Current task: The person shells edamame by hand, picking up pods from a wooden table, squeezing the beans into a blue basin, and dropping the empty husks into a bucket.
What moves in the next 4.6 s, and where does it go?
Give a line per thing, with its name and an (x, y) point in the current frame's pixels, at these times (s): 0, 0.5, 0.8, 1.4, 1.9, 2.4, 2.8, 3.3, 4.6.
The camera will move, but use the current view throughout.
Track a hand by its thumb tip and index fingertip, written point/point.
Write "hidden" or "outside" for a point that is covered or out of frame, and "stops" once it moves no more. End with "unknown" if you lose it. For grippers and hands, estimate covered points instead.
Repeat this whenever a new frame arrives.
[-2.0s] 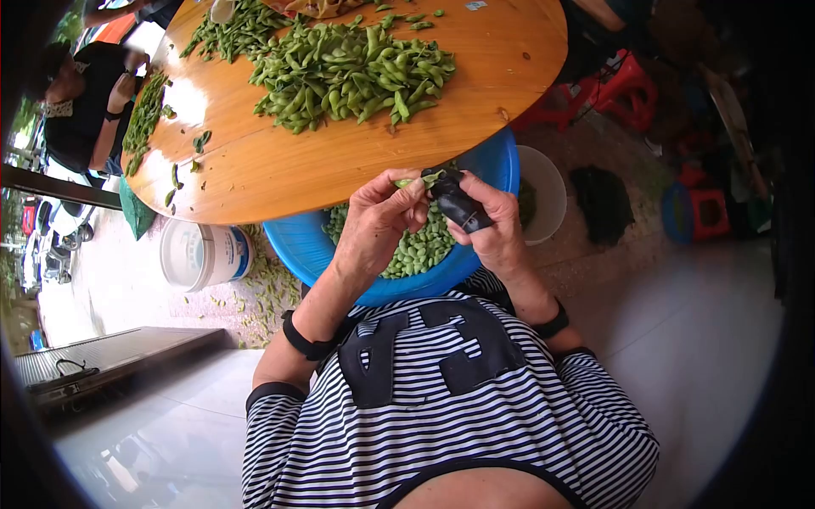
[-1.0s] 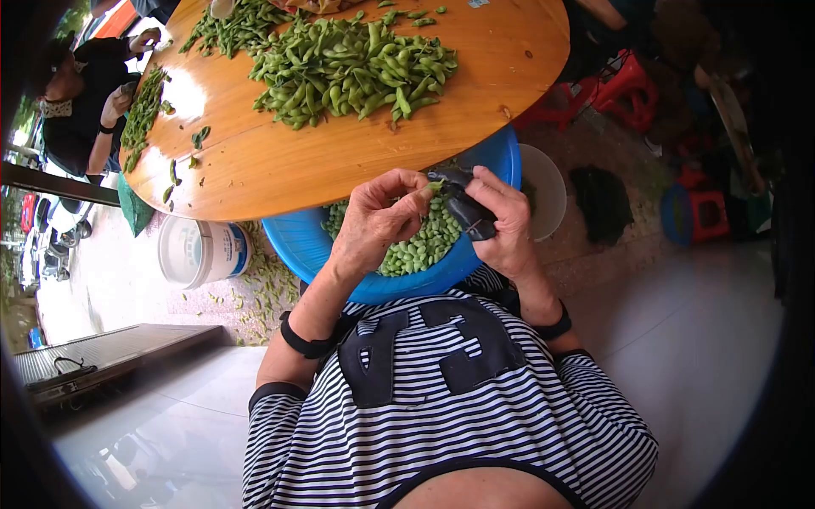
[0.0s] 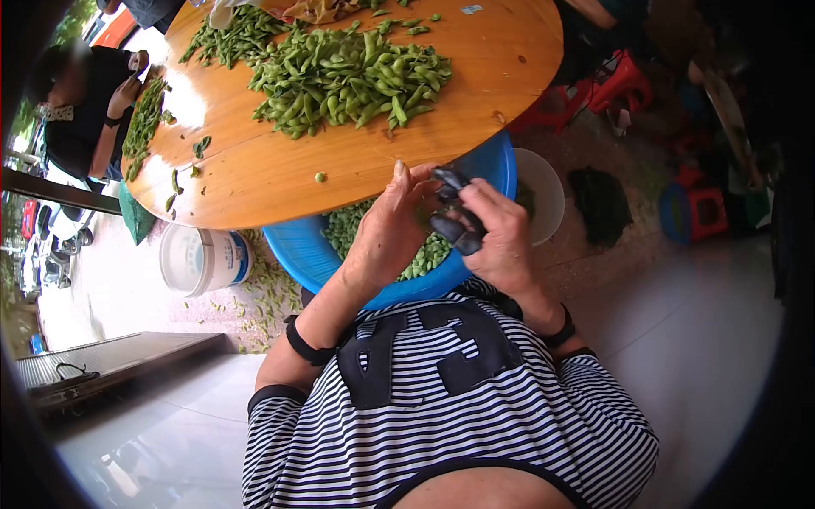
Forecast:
green edamame pod: (468, 180) (464, 196) hidden hidden hidden hidden hidden hidden hidden
green edamame pod: hidden hidden hidden hidden (396, 156) (407, 168) (414, 172) (426, 182) (422, 187)
left hand: (397, 164)/(447, 171) (422, 187)/(450, 191) (329, 184)/(331, 169) (390, 119)/(407, 106) (387, 165)/(389, 163) (394, 181)/(392, 177) (401, 184)/(398, 176) (414, 196)/(410, 194) (422, 199)/(415, 187)
right hand: (454, 220)/(451, 192) (498, 204)/(469, 169) (588, 181)/(595, 161) (570, 174)/(573, 159) (443, 199)/(418, 184) (446, 198)/(419, 180) (447, 198)/(421, 183) (451, 198)/(436, 197) (450, 219)/(435, 199)

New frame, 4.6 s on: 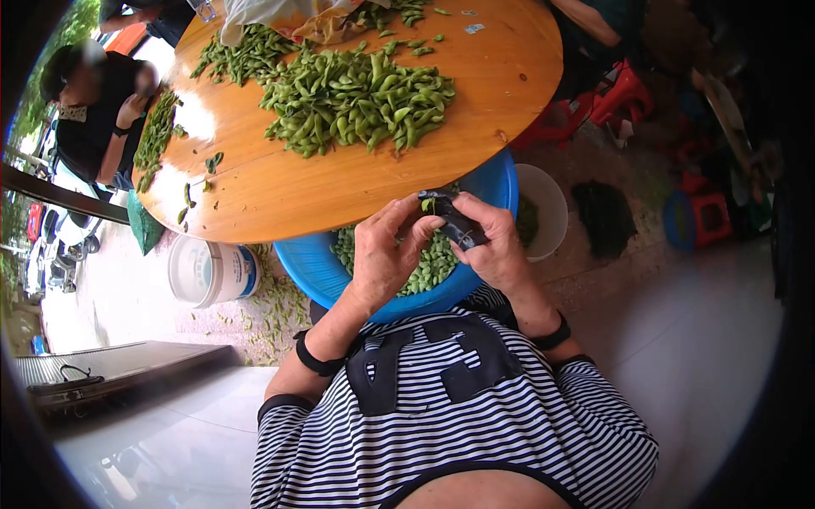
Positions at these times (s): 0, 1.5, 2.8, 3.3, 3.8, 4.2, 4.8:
green edamame pod: (428, 205) (428, 203) (425, 209) (435, 204) (431, 211) (427, 218) (539, 177)
left hand: (427, 216)/(421, 205) (420, 209)/(436, 215) (433, 220)/(436, 236) (425, 212)/(434, 226) (423, 224)/(431, 219) (426, 225)/(433, 213) (438, 262)/(442, 263)
right hand: (454, 235)/(440, 216) (466, 225)/(442, 214) (458, 222)/(445, 197) (474, 212)/(443, 191) (452, 222)/(436, 203) (453, 226)/(441, 204) (561, 192)/(557, 179)

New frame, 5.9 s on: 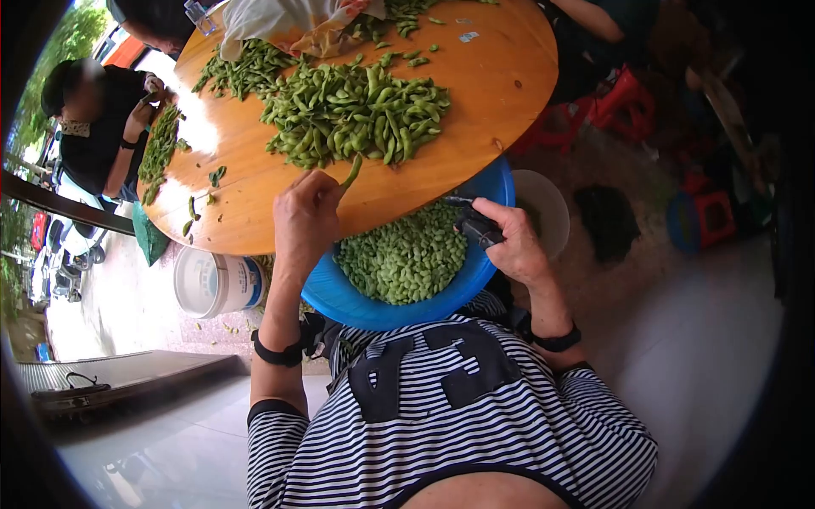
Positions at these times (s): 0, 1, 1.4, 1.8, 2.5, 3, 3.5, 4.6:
green edamame pod: (352, 173) (429, 229) (425, 226) (433, 234) (429, 246) (419, 238) (418, 233) (418, 222)
left hand: (335, 191)/(332, 194) (413, 243)/(411, 247) (412, 247)/(411, 248) (429, 251)/(428, 239) (425, 258)/(426, 251) (429, 246)/(415, 253) (413, 222)/(429, 228) (427, 236)/(434, 232)
right hand: (486, 241)/(465, 215) (475, 243)/(438, 229) (474, 239)/(449, 224) (453, 238)/(446, 218) (465, 266)/(442, 248) (453, 255)/(438, 235) (443, 271)/(435, 234) (459, 235)/(441, 213)

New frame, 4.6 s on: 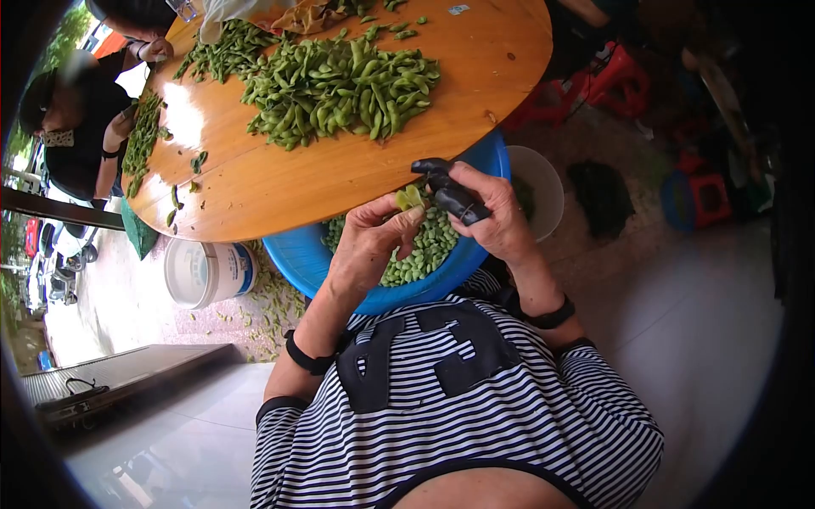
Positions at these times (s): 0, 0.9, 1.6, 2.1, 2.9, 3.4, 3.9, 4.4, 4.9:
green edamame pod: (407, 199) (404, 212) (409, 211) (426, 208) (439, 188) hidden hidden hidden hidden
green edamame pod: hidden hidden hidden hidden hidden hidden (408, 166) (420, 193) (417, 202)
left hand: (418, 214)/(425, 209) (416, 212)/(413, 201) (419, 210)/(409, 210) (418, 208)/(407, 207) (425, 235)/(430, 241) (397, 125)/(384, 121) (407, 180)/(400, 176) (416, 207)/(408, 202) (425, 213)/(414, 189)
right hand: (452, 212)/(432, 189) (462, 229)/(445, 216) (453, 251)/(433, 226) (469, 233)/(438, 216) (477, 218)/(465, 198) (566, 186)/(569, 158) (448, 207)/(424, 192) (457, 215)/(431, 205) (447, 228)/(432, 210)

